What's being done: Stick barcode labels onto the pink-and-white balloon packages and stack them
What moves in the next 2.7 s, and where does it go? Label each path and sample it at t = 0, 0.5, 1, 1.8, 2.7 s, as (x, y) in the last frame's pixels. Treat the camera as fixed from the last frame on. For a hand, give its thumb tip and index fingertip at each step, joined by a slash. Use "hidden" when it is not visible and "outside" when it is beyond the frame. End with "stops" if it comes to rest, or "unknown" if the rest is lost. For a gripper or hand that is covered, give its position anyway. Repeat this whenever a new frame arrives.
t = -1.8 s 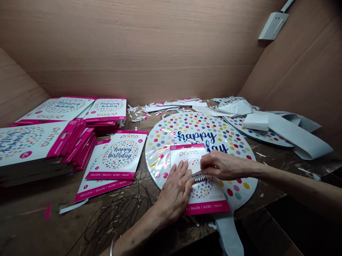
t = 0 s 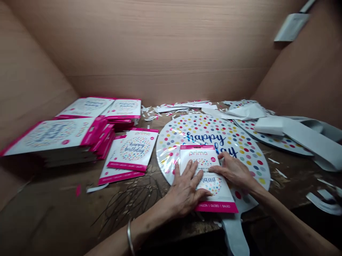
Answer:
bundle of pink-and-white balloon packages: (206, 178) (177, 230) outside outside outside
bundle of pink-and-white balloon packages: (131, 153) (131, 153) (131, 153) (132, 157) (132, 172)
white barcode label: (206, 171) (195, 224) outside outside outside
left hand: (211, 194)/(206, 172) (183, 232)/(171, 187) outside/(1, 229) (121, 162)/(110, 162) unknown

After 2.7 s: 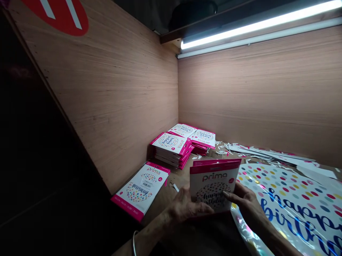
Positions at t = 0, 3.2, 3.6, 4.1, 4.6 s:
bundle of pink-and-white balloon packages: (214, 188) (337, 224) outside outside outside
right hand: (225, 192)/(220, 179) outside outside outside outside

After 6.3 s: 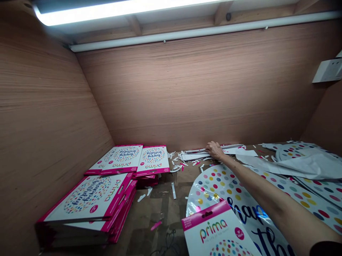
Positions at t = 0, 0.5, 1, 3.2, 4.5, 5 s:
white paper strip: (206, 151) (196, 143) outside hidden outside outside
right hand: (205, 150)/(207, 149) (211, 144)/(212, 146) (273, 247)/(300, 253) outside unknown

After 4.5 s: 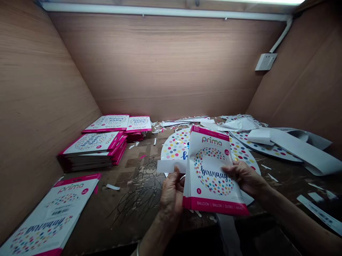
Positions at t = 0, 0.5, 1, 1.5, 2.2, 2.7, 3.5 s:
bundle of pink-and-white balloon packages: (213, 173) (207, 180) stops
white paper strip: (171, 166) (200, 174) (200, 170) (201, 172) (201, 174) (202, 174) hidden
left hand: (182, 165)/(184, 169) (190, 179)/(192, 177) (192, 180)/(193, 182) (191, 177)/(193, 184) (202, 206)/(197, 168) (201, 210)/(201, 169) (205, 213)/(204, 173)
right hand: (220, 169)/(215, 166) (210, 176)/(221, 185) (210, 180)/(206, 180) (209, 181)/(207, 185) (210, 184)/(208, 189) (210, 184)/(206, 186) (221, 189)/(210, 176)

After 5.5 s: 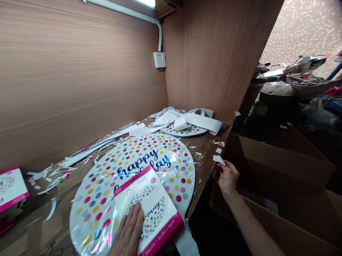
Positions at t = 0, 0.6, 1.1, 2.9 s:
white barcode label: (219, 160) (162, 182) (148, 212) hidden
right hand: (220, 162)/(221, 161) (165, 181)/(167, 184) (151, 215)/(155, 207) outside

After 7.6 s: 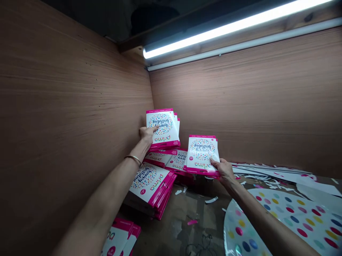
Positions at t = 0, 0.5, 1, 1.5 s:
bunch of pink-and-white balloon packages: (162, 129) (241, 201) hidden outside
small bunch of pink-and-white balloon packages: (203, 154) (309, 248) outside outside
left hand: (162, 127)/(156, 128) (231, 200)/(222, 187) unknown
right hand: (207, 158)/(212, 160) (332, 255)/(313, 251) unknown

